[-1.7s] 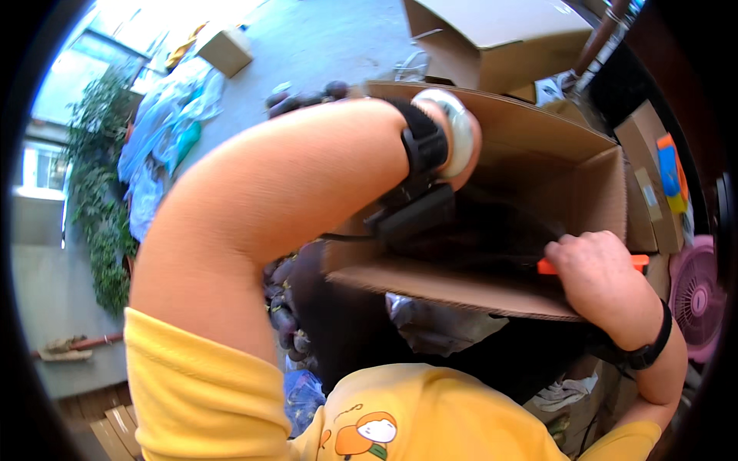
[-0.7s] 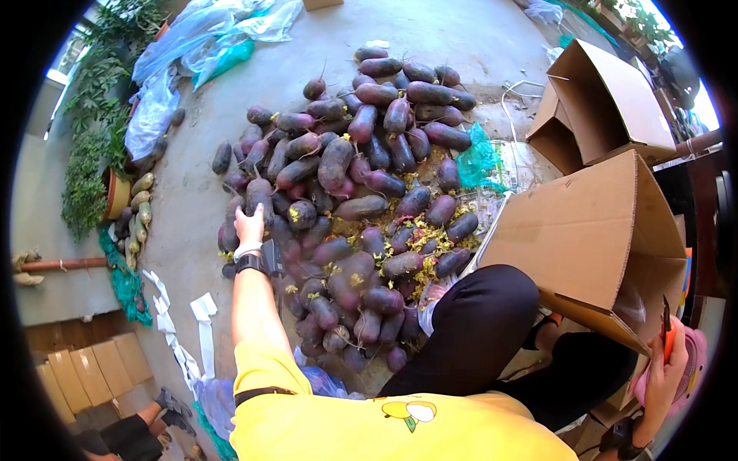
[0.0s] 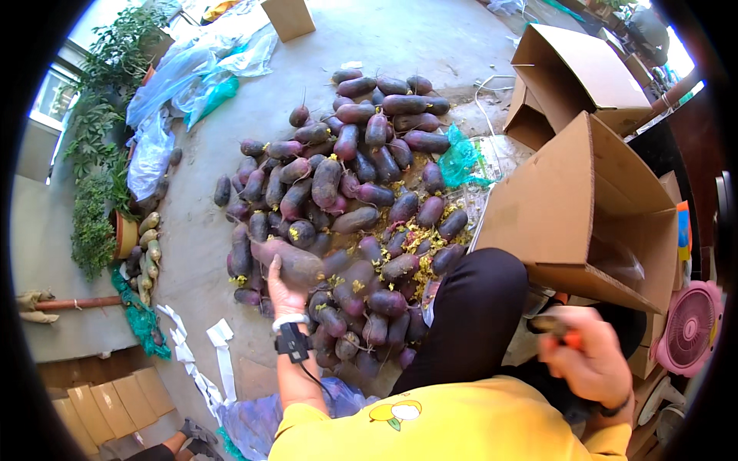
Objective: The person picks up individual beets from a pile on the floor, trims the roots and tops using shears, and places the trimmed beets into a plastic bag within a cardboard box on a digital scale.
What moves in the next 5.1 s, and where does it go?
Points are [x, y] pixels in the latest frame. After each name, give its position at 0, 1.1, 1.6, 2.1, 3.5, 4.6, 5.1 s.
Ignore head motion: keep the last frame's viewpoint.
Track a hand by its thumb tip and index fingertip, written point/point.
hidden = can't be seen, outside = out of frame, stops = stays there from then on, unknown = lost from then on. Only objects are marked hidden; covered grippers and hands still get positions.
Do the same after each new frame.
orange utility knife: [560, 332] [433, 345] [426, 378] [471, 373] [656, 291] [654, 261] [664, 286]
long purple beet: [288, 263] [370, 304] [336, 293] [334, 283] hidden hidden hidden
clear plastic bag: [615, 260] [615, 260] [615, 260] [615, 260] [611, 239] [610, 247] [613, 247]
left hand: [276, 257]/[287, 249] [335, 283]/[367, 272] [303, 298]/[319, 269] [339, 281]/[275, 251] [563, 232]/[539, 219] [311, 210]/[302, 206] [328, 199]/[305, 187]
right hand: [552, 356]/[551, 317] [433, 358]/[418, 335] [403, 346]/[393, 342] [445, 369]/[433, 354] [636, 303]/[635, 298] [655, 271]/[654, 257] [660, 291]/[662, 273]

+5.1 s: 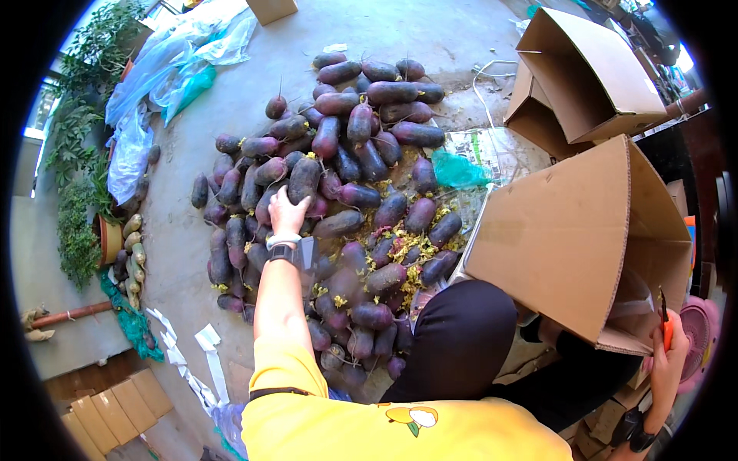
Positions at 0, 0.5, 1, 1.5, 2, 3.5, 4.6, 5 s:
orange utility knife: [665, 326] [664, 314] [664, 345] [484, 419] [439, 428] [505, 411] [663, 327] [657, 314]
long purple beet: [303, 181] [305, 200] [268, 299] [321, 357] [344, 370] [280, 331] hidden hidden
clear plastic bag: [632, 297] [632, 297] [632, 297] [632, 297] [632, 297] [632, 297] [628, 280] [632, 296]
left hand: [307, 199]/[282, 185] [315, 204]/[324, 207] [266, 317]/[271, 278] [355, 395]/[318, 342] [376, 399]/[333, 356] [313, 365]/[279, 306] [578, 303]/[572, 276] [576, 275]/[576, 259]
right hand: [661, 331]/[665, 312] [660, 330]/[668, 312] [648, 366]/[660, 332] [459, 427]/[451, 418] [408, 431]/[395, 421] [506, 422]/[507, 404] [639, 340]/[638, 335] [662, 318]/[659, 315]

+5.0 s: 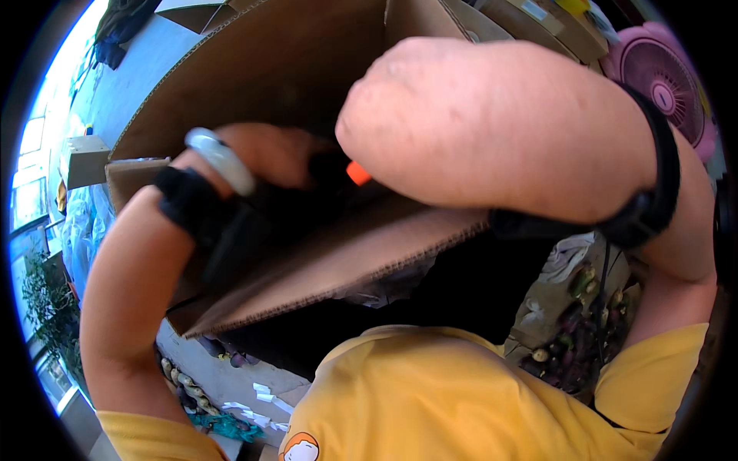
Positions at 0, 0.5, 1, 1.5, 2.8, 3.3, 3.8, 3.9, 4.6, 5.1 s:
orange utility knife: [359, 172] [490, 195] [518, 325] [498, 366] [261, 347] [260, 356] [257, 356] [255, 355] [257, 360] [237, 395]
long purple beet: [204, 338] [204, 338] [204, 338] [204, 338] [204, 338] [208, 328] [222, 345] [223, 348] [210, 368] [221, 376]
clear plastic bag: [343, 149] [319, 164] stops
left hand: [316, 181]/[335, 149] [109, 306]/[87, 264] [224, 354]/[214, 338] [248, 351]/[239, 335] [223, 338]/[218, 337] [225, 335]/[208, 341] [223, 349]/[230, 344] [226, 362]/[231, 348] [192, 394]/[185, 365] [195, 390]/[193, 364]
right hand: [404, 157]/[402, 152] [508, 253]/[491, 208] [500, 348]/[497, 318] [483, 383]/[485, 358] [266, 359]/[264, 349] [261, 375]/[264, 359] [261, 377]/[260, 363] [259, 374]/[258, 361] [248, 368]/[248, 358] [245, 407]/[230, 395]

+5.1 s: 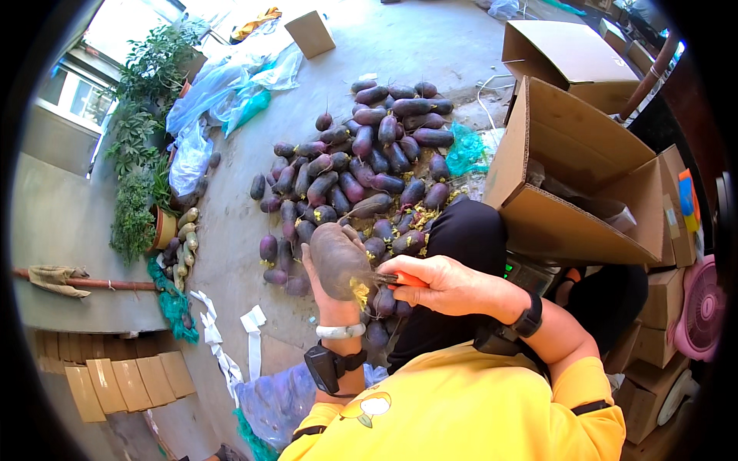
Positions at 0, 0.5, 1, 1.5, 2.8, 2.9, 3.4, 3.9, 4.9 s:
orange utility knife: [402, 279] [408, 277] [405, 277] [405, 277] [397, 286] [399, 287] [401, 275] [386, 247] [370, 231]
long purple beet: [340, 262] [351, 262] [357, 262] [344, 249] [314, 245] [313, 246] [304, 250] [326, 247] [323, 262]
left hand: [298, 245]/[333, 227] [316, 241]/[347, 226] [325, 238]/[356, 226] [305, 241]/[330, 221] [273, 267]/[282, 234] [272, 268]/[282, 236] [265, 258]/[282, 236] [291, 248]/[311, 228] [300, 254]/[314, 240]
right hand: [395, 296]/[385, 275] [403, 294]/[385, 277] [403, 292]/[384, 277] [380, 277]/[375, 280] [384, 237]/[373, 257] [383, 235]/[373, 254] [381, 237]/[382, 247] [371, 254]/[370, 240] [374, 237]/[370, 223]

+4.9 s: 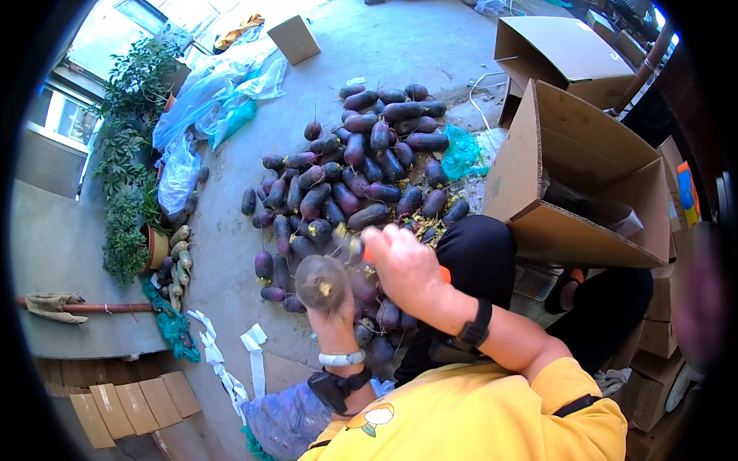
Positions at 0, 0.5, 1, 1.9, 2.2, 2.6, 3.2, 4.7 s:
orange utility knife: [371, 254] [445, 285] [639, 227] [657, 250] [659, 245] [652, 240] [688, 299] [646, 288]
long purple beet: [322, 284] [319, 270] [517, 74] [549, 222] hidden hidden hidden hidden
clear plastic bag: [590, 210] [590, 210] [568, 207] [600, 209] [598, 207] [597, 212] [597, 212] [593, 207]
left hand: [296, 277]/[310, 262] [283, 260]/[286, 247] [523, 7]/outside [539, 221]/[549, 223] [548, 214]/[556, 201] [508, 193]/[499, 188] [567, 181]/[584, 163] [561, 181]/[568, 151]
right hand: [376, 259]/[371, 246] [460, 291]/[459, 273] [631, 248]/[626, 244] [636, 265]/[634, 261] [634, 258]/[634, 255] [657, 245]/[654, 235] [680, 300]/[681, 288] [642, 274]/[639, 268]

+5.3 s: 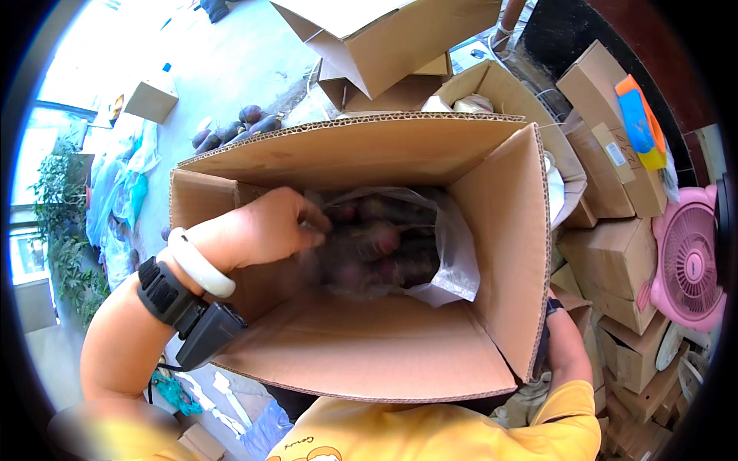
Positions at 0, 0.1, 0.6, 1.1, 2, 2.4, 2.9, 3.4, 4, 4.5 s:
clear plastic bag: [386, 244] [390, 243] [396, 241] [382, 254] [367, 249] [371, 251] [375, 234] [366, 247] stops
left hand: [318, 241]/[319, 233] [322, 227]/[328, 218] [327, 273]/[306, 279] [319, 265]/[321, 264] [331, 243]/[333, 249] [364, 247]/[376, 234] [341, 216]/[342, 217] [358, 211]/[348, 201] [357, 194]/[365, 200] [365, 203]/[368, 213]
right hand: [501, 285]/[505, 276] [499, 279]/[505, 271] [497, 264]/[502, 260] [459, 285]/[503, 253] [365, 180]/[364, 191] [348, 164]/[340, 185] [390, 224]/[407, 228] [407, 245]/[408, 241] [372, 200]/[366, 213] [369, 213]/[359, 217]

